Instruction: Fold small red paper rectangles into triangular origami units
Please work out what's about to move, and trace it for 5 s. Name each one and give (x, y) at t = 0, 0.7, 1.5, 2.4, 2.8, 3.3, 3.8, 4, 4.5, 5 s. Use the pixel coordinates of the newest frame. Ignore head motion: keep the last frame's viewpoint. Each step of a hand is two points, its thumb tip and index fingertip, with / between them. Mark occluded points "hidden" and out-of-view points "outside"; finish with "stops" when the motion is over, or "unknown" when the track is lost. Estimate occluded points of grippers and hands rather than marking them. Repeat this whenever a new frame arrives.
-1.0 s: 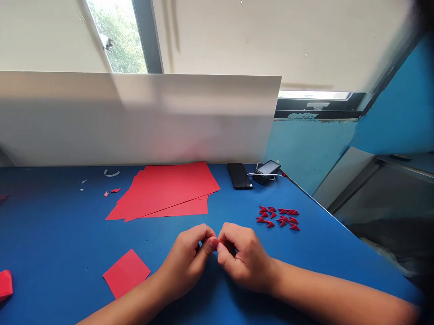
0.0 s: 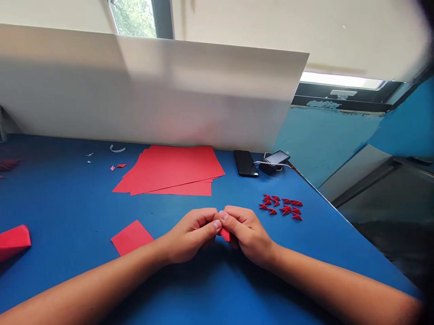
small folded red paper piece: (224, 233) (219, 209) (217, 206) (219, 215) (215, 213) (216, 214) (219, 220) (216, 209) (219, 208) (218, 216)
left hand: (224, 221)/(219, 236) (220, 211)/(216, 222) (218, 210)/(208, 219) (221, 212)/(220, 220) (217, 207)/(214, 218) (219, 208)/(215, 219) (221, 215)/(218, 226) (218, 211)/(214, 220) (218, 209)/(215, 218) (219, 212)/(217, 223)
right hand: (220, 211)/(228, 234) (219, 215)/(224, 233) (222, 212)/(221, 230) (220, 207)/(220, 214) (217, 207)/(216, 215) (217, 210)/(218, 204) (218, 210)/(223, 201) stops

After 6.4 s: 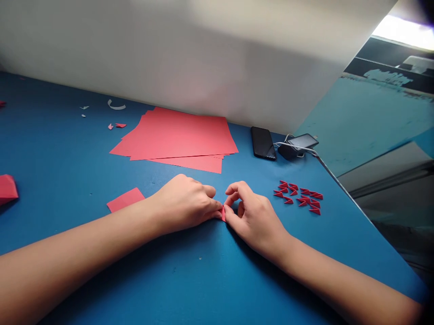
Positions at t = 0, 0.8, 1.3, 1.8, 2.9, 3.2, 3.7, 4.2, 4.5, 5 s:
small folded red paper piece: (222, 214) (225, 215) (225, 216) (225, 216) (226, 216) (224, 218) (236, 202) (237, 196) (235, 198) (232, 195)
left hand: (221, 212)/(213, 211) (219, 213)/(221, 210) (222, 213)/(210, 212) (219, 214)/(218, 210) (224, 213)/(223, 211) (225, 214)/(220, 215) (233, 200)/(230, 206) (232, 195)/(227, 201) (229, 203)/(223, 209) (231, 203)/(219, 211)
right hand: (228, 209)/(226, 198) (237, 211)/(232, 220) unknown

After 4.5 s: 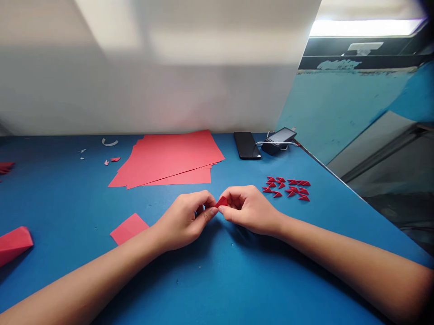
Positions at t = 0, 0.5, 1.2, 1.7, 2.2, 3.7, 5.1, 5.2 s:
small folded red paper piece: (222, 203) (217, 202) (219, 197) (217, 200) (215, 203) (219, 226) stops
left hand: (216, 210)/(213, 216) (217, 209)/(209, 218) (221, 205)/(219, 214) (221, 209)/(215, 224) (217, 213)/(211, 231) (212, 222)/(215, 224) (209, 220)/(214, 210) (210, 220)/(214, 210)
right hand: (221, 212)/(222, 213) (217, 205)/(220, 209) (220, 198)/(226, 203) (218, 203)/(225, 206) (216, 209)/(224, 214) (224, 223)/(225, 227) (224, 223)/(219, 222) (225, 221)/(220, 222)

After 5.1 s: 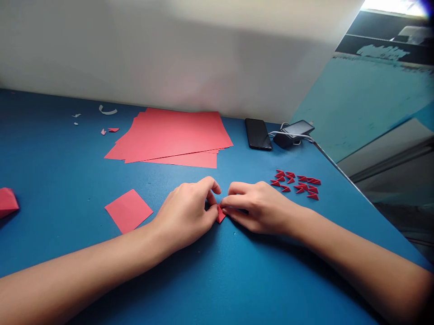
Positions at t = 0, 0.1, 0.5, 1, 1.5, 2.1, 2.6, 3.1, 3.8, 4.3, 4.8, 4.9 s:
small folded red paper piece: (221, 214) (221, 213) (221, 213) (221, 213) (220, 214) (222, 213) (219, 213) (219, 215) (218, 202) (220, 201) (220, 190) (220, 190)
left hand: (213, 206)/(219, 196) (214, 206)/(219, 197) (214, 205)/(219, 198) (214, 206)/(221, 201) (216, 209)/(218, 216) (216, 209)/(213, 218) (211, 204)/(214, 208) (215, 208)/(221, 211) (221, 191)/(218, 204) (225, 190)/(221, 199) (223, 179)/(222, 196) (224, 181)/(222, 196)
right hand: (229, 211)/(222, 210) (230, 209)/(223, 209) (231, 208)/(227, 209) (234, 209)/(227, 210) (235, 211)/(224, 212) (234, 208)/(225, 209) (227, 212)/(228, 209) (223, 216)/(229, 214) (222, 204)/(222, 210) (223, 201)/(223, 209) (222, 191)/(225, 200) (222, 191)/(225, 200)

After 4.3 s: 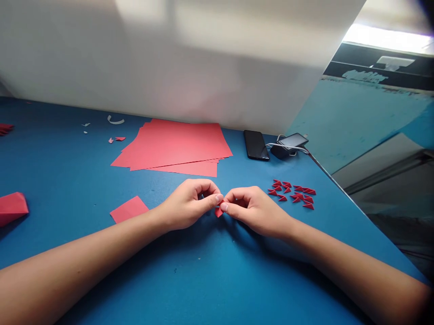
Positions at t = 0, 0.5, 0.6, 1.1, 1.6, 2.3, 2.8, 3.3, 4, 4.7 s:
small folded red paper piece: (220, 209) (220, 198) (220, 199) (221, 197) (221, 198) (223, 186) (221, 193) stops
left hand: (225, 198)/(220, 207) (223, 188)/(222, 204) (224, 189)/(222, 204) (223, 190)/(222, 199) (224, 193)/(220, 202) (225, 190)/(221, 198) (223, 190)/(220, 195) (226, 191)/(223, 197) (226, 193)/(220, 204) (226, 195)/(221, 203)
right hand: (223, 209)/(223, 217) (222, 199)/(224, 208) (222, 199)/(225, 208) (224, 198)/(224, 207) (222, 199)/(221, 208) (229, 186)/(225, 192) (227, 190)/(224, 197) (226, 189)/(225, 196) (230, 196)/(224, 198) (227, 196)/(226, 203)

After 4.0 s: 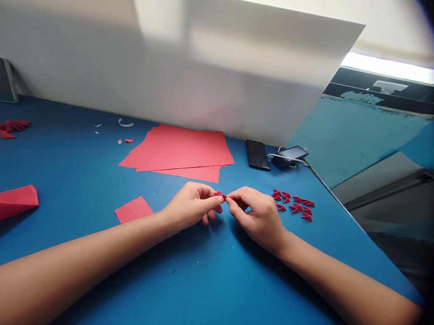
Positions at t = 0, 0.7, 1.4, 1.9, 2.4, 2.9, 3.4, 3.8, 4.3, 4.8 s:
left hand: (227, 198)/(221, 209) (228, 200)/(222, 208) (227, 199)/(220, 211) (230, 203)/(227, 213) (227, 198)/(226, 208) (225, 192)/(222, 204) (231, 197)/(226, 201) (230, 198)/(226, 206) (226, 198)/(223, 208) (227, 197)/(224, 190)

